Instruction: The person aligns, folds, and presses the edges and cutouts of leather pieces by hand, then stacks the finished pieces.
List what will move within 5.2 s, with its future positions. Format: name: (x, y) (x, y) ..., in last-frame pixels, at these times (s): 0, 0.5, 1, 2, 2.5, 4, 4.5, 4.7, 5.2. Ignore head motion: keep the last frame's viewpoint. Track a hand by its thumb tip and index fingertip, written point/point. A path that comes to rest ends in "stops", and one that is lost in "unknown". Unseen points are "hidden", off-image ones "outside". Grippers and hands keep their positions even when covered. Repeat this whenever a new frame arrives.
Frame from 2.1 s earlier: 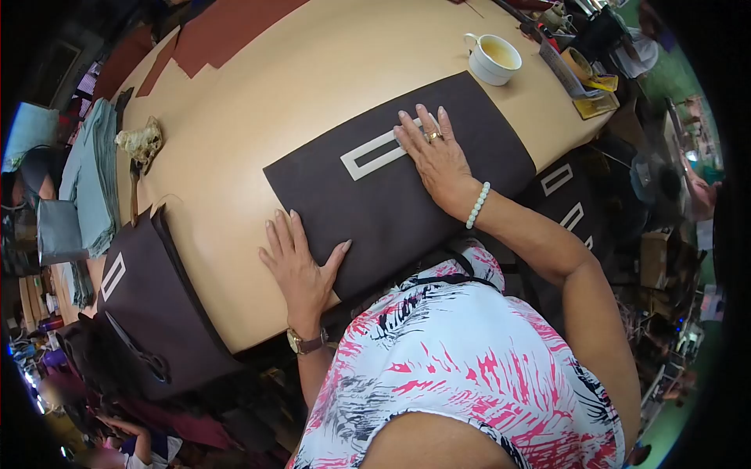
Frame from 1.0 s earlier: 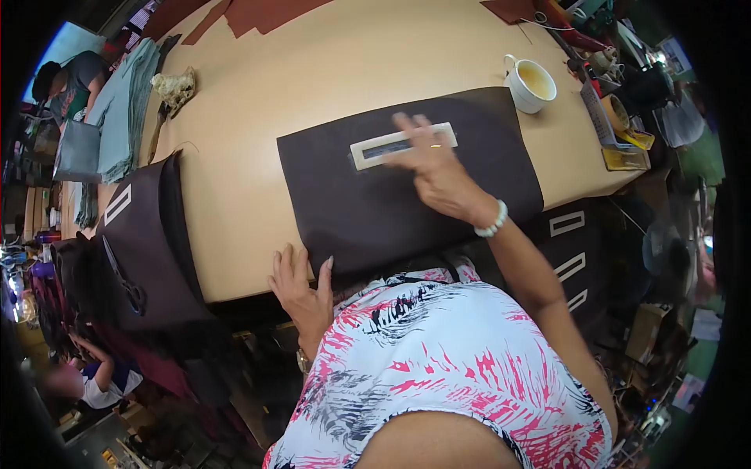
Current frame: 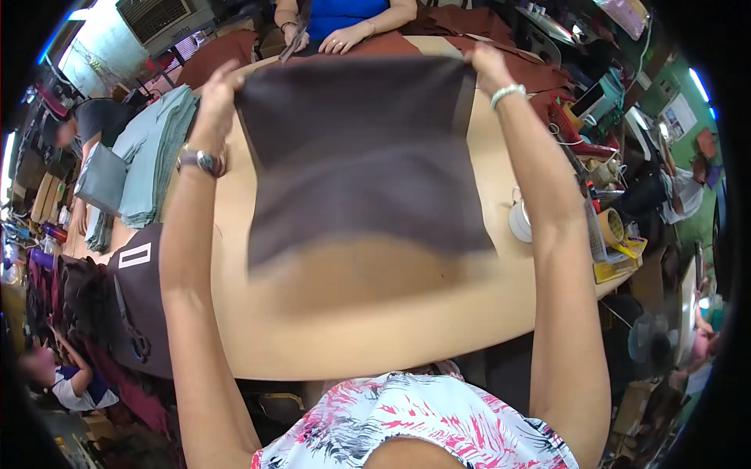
dark brown leather panel with white-framed slot: (364, 158) (360, 128) (395, 293) (388, 300) (383, 273) (375, 243) (381, 257) stops
left hand: (240, 76)/(237, 61) (236, 192)/(236, 160) (304, 347)/(305, 319) (301, 282)/(296, 260) (284, 242)/(283, 228) (283, 201)/(269, 184) (396, 354)/(390, 314) (389, 361)/(381, 320) (305, 360)/(290, 342)
right hand: (466, 48)/(461, 44) (493, 118)/(505, 86) (509, 299)/(530, 261) (469, 230)/(498, 195) (456, 188)/(478, 149) (448, 159)/(456, 124) (382, 361)/(392, 319) (407, 349)/(425, 311) (483, 304)/(511, 276)

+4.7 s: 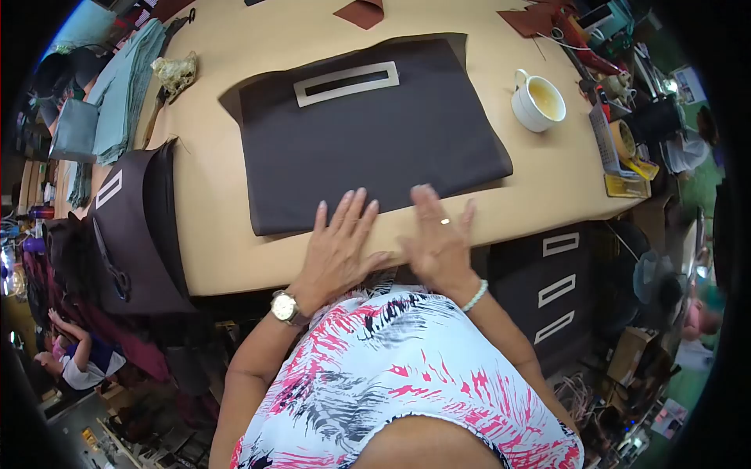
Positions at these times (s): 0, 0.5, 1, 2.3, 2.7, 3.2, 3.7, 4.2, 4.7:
dark brown leather panel with white-framed slot: (366, 138) (367, 143) (374, 129) (407, 163) (419, 184) (402, 204) (456, 235) (545, 365) (546, 290)
left hand: (380, 255)/(369, 204) (284, 261)/(266, 240) (281, 201)/(264, 181) (265, 229)/(265, 184) (297, 207)/(300, 176) (271, 195)/(272, 171) (330, 192)/(350, 152) (529, 319)/(546, 317) (514, 262)/(520, 242)
right hand: (401, 238)/(421, 191) (488, 191)/(519, 158) (474, 135)/(516, 103) (535, 141)/(560, 115) (521, 176)/(559, 140) (471, 145)/(517, 120) (547, 222)/(571, 208) (609, 360)/(622, 345) (599, 243)/(610, 231)

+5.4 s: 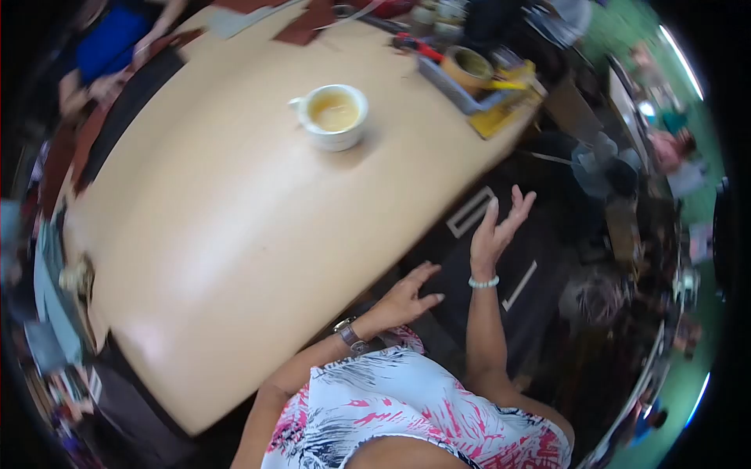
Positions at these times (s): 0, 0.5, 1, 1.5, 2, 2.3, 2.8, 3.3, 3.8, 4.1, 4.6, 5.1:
dark brown leather panel with white-framed slot: (129, 416) (129, 416) (126, 433) (130, 443) (132, 428) (158, 377) (232, 327) (267, 314) (252, 310) (247, 323) stops
dark-handled scissors: (133, 440) (133, 440) (133, 440) (133, 440) (120, 437) (117, 427) (132, 437) stops
left hand: (440, 297)/(436, 264) (125, 377)/(118, 370) (123, 392)/(121, 393) (121, 410)/(121, 409) (124, 436)/(117, 435) (126, 427)/(118, 425) (184, 324)/(153, 294) (265, 352)/(220, 318) (229, 340)/(199, 307) (220, 325)/(187, 288) unknown
right hand: (494, 202)/(535, 193) (207, 338)/(195, 286) (190, 358)/(161, 322) (112, 404)/(88, 359) (101, 369)/(86, 341) (134, 296)/(128, 258) (286, 210)/(280, 152) (323, 152)/(321, 102) (324, 113)/(340, 96) (368, 146)/(346, 140) (291, 248)/(253, 236) (281, 264)/(261, 235)

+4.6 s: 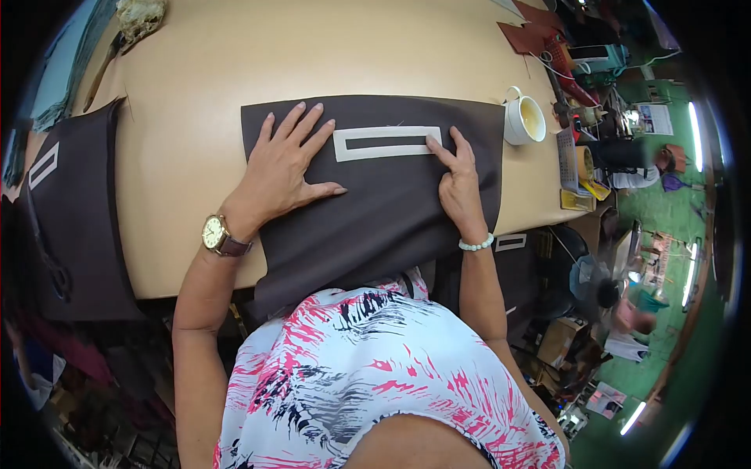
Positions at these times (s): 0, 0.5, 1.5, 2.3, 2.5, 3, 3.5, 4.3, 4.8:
dark brown leather panel with white-framed slot: (370, 199) (370, 199) (370, 199) (374, 200) (382, 210) (380, 207) (377, 202) (412, 191) outside
right hand: (451, 173)/(432, 138) (435, 177)/(443, 144) (413, 168)/(404, 127) (361, 177)/(331, 144) (376, 185)/(342, 152) (414, 192)/(409, 162) (368, 181)/(348, 165) (526, 165)/(542, 146) outside

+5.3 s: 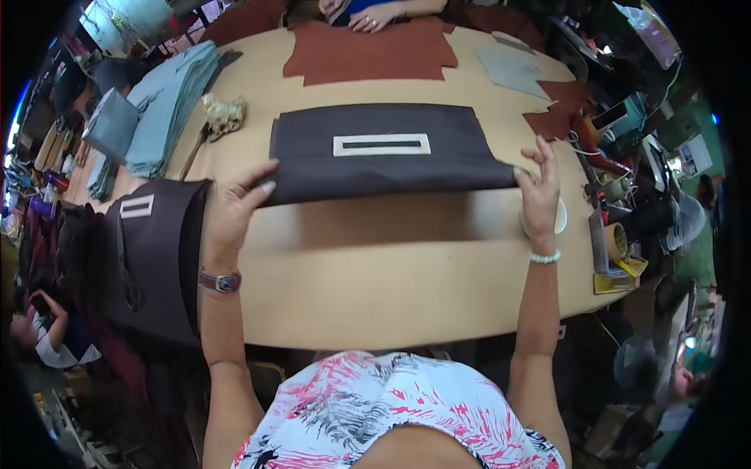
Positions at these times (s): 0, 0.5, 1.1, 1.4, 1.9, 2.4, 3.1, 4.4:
dark brown leather panel with white-framed slot: (385, 158) (393, 272) (389, 233) (392, 214) stops
left hand: (270, 186)/(275, 163) (296, 280)/(298, 254) (308, 184)/(308, 161) (307, 160)/(310, 140) (300, 166)/(301, 155) (298, 160)/(297, 155) stops
right hand: (518, 170)/(536, 138) (505, 279)/(535, 246) (490, 186)/(522, 154) (487, 161)/(512, 129) (481, 155)/(508, 127) (483, 155)/(511, 130) stops

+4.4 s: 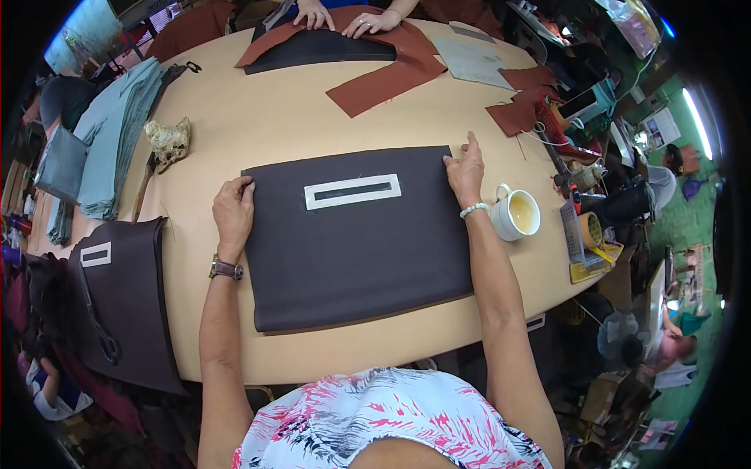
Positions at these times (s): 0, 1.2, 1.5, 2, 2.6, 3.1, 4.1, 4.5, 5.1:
dark brown leather panel with white-framed slot: (358, 237) (364, 240) (370, 248) (367, 257) (360, 254) (364, 242) (359, 248) (374, 254) (530, 410)
left hand: (250, 184)/(248, 179) (274, 199)/(253, 181) (303, 251)/(281, 214) (363, 352)/(353, 315) (262, 306)/(244, 298) (274, 286)/(254, 277) (263, 218)/(239, 202) (265, 219)/(250, 193) (498, 407)/(521, 399)
right hand: (448, 158)/(472, 133) (362, 339)/(380, 292) (371, 340)/(391, 296) (440, 323)/(459, 289) (462, 258)/(496, 226) (461, 208)/(498, 182) (449, 169)/(475, 137) (469, 183)/(501, 154) (567, 410)/(586, 399)

